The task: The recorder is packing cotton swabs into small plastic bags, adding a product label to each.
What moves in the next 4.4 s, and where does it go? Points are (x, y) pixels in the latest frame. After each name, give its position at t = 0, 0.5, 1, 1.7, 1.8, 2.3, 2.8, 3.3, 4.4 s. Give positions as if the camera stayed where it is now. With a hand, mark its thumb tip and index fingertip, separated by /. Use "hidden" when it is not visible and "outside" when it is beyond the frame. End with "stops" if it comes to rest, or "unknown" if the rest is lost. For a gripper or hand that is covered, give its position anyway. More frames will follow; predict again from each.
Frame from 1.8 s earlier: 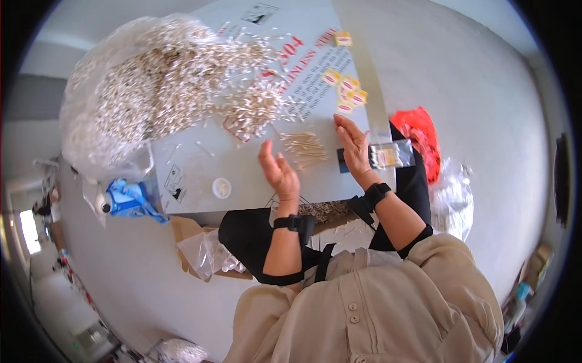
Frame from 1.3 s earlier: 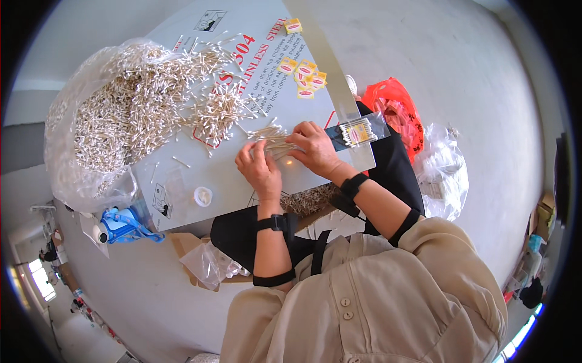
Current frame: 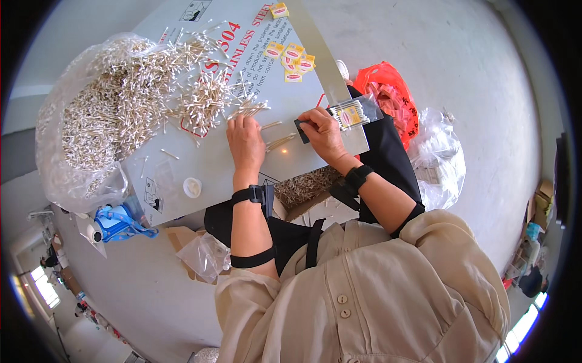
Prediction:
small bunch of cotton swabs: (277, 141) (278, 141) (281, 139) (278, 134) (277, 130) (268, 133) (273, 135) stops
single cotton swab: hidden hidden hidden hidden hidden hidden (237, 118) (239, 145) hidden
left hand: (259, 128)/(258, 126) (257, 125)/(255, 123) (259, 122)/(258, 120) (280, 163)/(279, 157) (280, 172)/(278, 165) (244, 159)/(237, 154) (236, 123)/(234, 123) (238, 158)/(236, 153) (245, 121)/(242, 110)
right hand: (303, 125)/(302, 121) (299, 146)/(296, 140) (302, 143)/(300, 137) (292, 128)/(294, 126) (289, 121)/(291, 118) (289, 128)/(287, 123) (291, 132)/(289, 125) (292, 130)/(291, 122) (289, 134)/(291, 125)

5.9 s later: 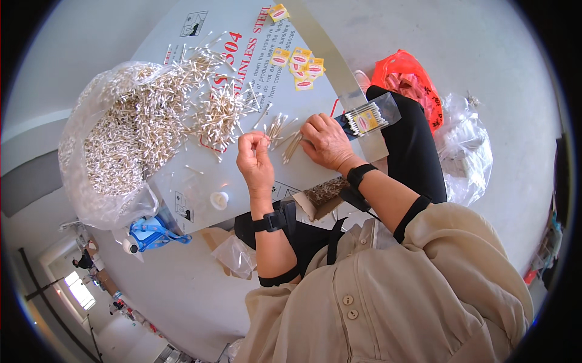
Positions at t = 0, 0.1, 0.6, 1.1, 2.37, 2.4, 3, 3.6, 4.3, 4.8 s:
small bunch of cotton swabs: (290, 145) (290, 145) (290, 145) (290, 145) (290, 145) (290, 145) (290, 145) (280, 137) (269, 128) (277, 133)
left hand: (263, 137)/(261, 141) (265, 141)/(265, 144) (294, 172)/(288, 164) (260, 132)/(257, 127) (268, 147)/(250, 135) (266, 148)/(249, 136) (262, 148)/(259, 145) (283, 101)/(280, 97) (262, 148)/(258, 141) (269, 140)/(267, 133)

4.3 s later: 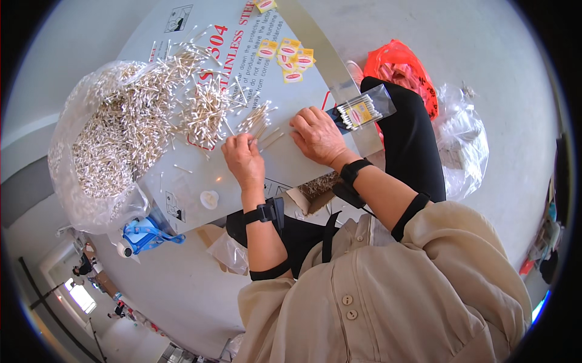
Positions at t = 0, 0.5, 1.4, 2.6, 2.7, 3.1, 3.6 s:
small bunch of cotton swabs: (258, 123) (267, 127) (269, 133) (275, 138) (275, 134) (284, 130) (294, 131)
left hand: (252, 143)/(248, 136) (259, 135)/(257, 127) (252, 130)/(250, 124) (245, 149)/(229, 138) (253, 141)/(238, 128) (285, 136)/(251, 121) (303, 142)/(275, 120)
right hand: (295, 136)/(297, 126) (295, 135)/(296, 125) (296, 135)/(297, 125) (290, 109)/(280, 101) (283, 110)/(273, 102) (303, 100)/(295, 90) (302, 107)/(293, 99)

